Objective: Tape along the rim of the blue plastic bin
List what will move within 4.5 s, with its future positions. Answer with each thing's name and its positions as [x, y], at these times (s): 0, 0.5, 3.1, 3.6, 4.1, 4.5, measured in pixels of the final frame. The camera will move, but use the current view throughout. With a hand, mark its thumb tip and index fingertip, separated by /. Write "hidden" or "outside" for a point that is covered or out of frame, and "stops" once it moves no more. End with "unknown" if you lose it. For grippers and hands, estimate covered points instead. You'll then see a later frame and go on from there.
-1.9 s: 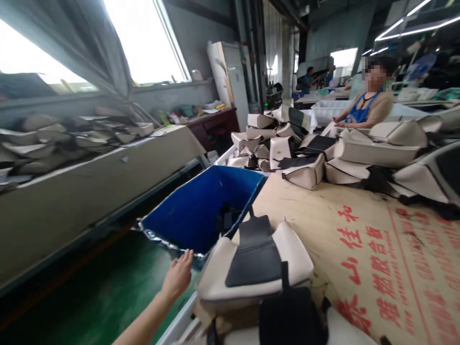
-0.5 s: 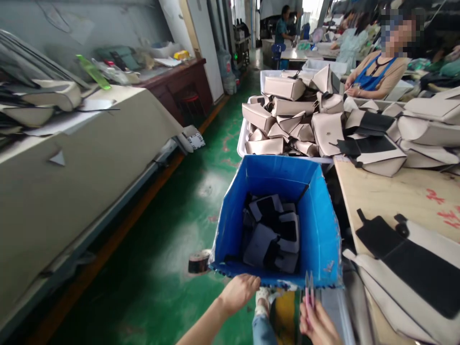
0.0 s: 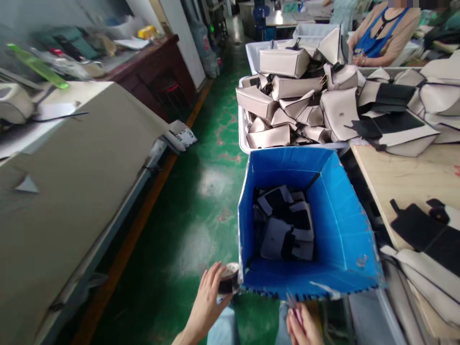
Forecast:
roll of printed tape: [229, 280] [223, 274] hidden [220, 292] [237, 297] [236, 295]
pink thread snips: hidden hidden hidden hidden [263, 280] [306, 297]
left hand: [232, 290]/[231, 269] [225, 283]/[220, 280] unknown

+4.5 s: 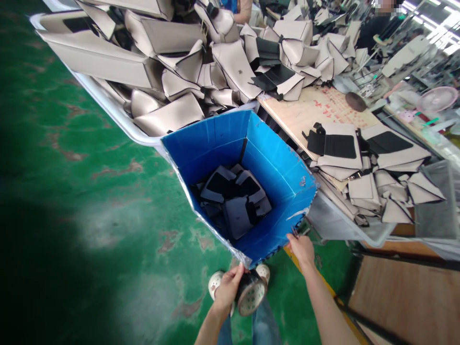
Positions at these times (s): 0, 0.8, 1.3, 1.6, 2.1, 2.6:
roll of printed tape: [250, 294] [245, 294] [248, 293] [245, 295] [239, 302] [260, 310]
pink thread snips: [295, 234] [279, 269] [282, 265] [285, 259] [291, 249] [290, 237]
left hand: [243, 263]/[248, 275] [242, 264]/[246, 273] [242, 261]/[248, 270] [241, 263]/[246, 271] [243, 271]/[242, 282] [267, 284]/[264, 298]
right hand: [289, 234]/[287, 247] [281, 261]/[273, 246] [277, 255]/[275, 253] [259, 272]/[254, 264] [289, 242]/[282, 234] [286, 232]/[285, 231]

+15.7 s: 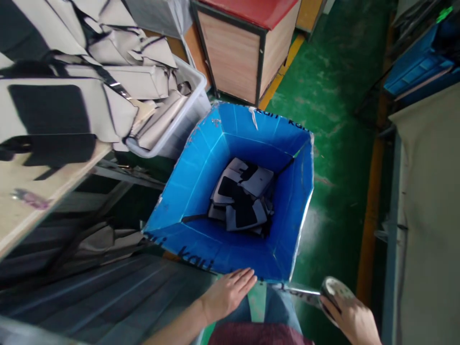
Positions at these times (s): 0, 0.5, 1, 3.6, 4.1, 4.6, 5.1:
roll of printed tape: [336, 298] [347, 293] [343, 292] hidden hidden [334, 282] [349, 276]
pink thread snips: [31, 199] [31, 199] [31, 199] [31, 199] [132, 225] [220, 247] [296, 266]
left hand: [243, 290]/[260, 280] [252, 286]/[269, 278] [271, 288]/[284, 279] [99, 255]/[107, 239] unknown
right hand: [330, 302]/[331, 300] [336, 300]/[347, 307] [332, 293]/[342, 298] unknown

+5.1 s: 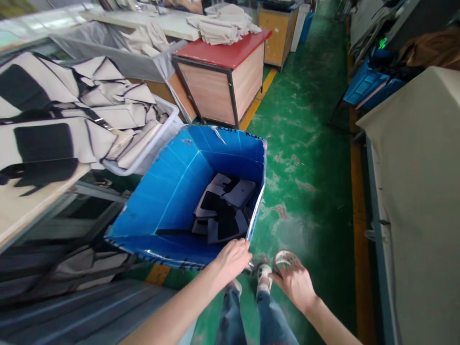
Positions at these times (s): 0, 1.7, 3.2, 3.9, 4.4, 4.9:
roll of printed tape: [286, 265] [277, 305] hidden hidden hidden [189, 343]
pink thread snips: [249, 266] [227, 329] hidden hidden hidden hidden
blue plastic bin: [198, 198] [198, 198] [190, 208] [175, 208] [175, 208] [183, 207]
left hand: [248, 264]/[247, 260] [232, 310]/[240, 320] unknown
right hand: [272, 274]/[282, 274] [282, 295]/[280, 309] [219, 281]/[234, 267] [203, 295]/[200, 285] unknown

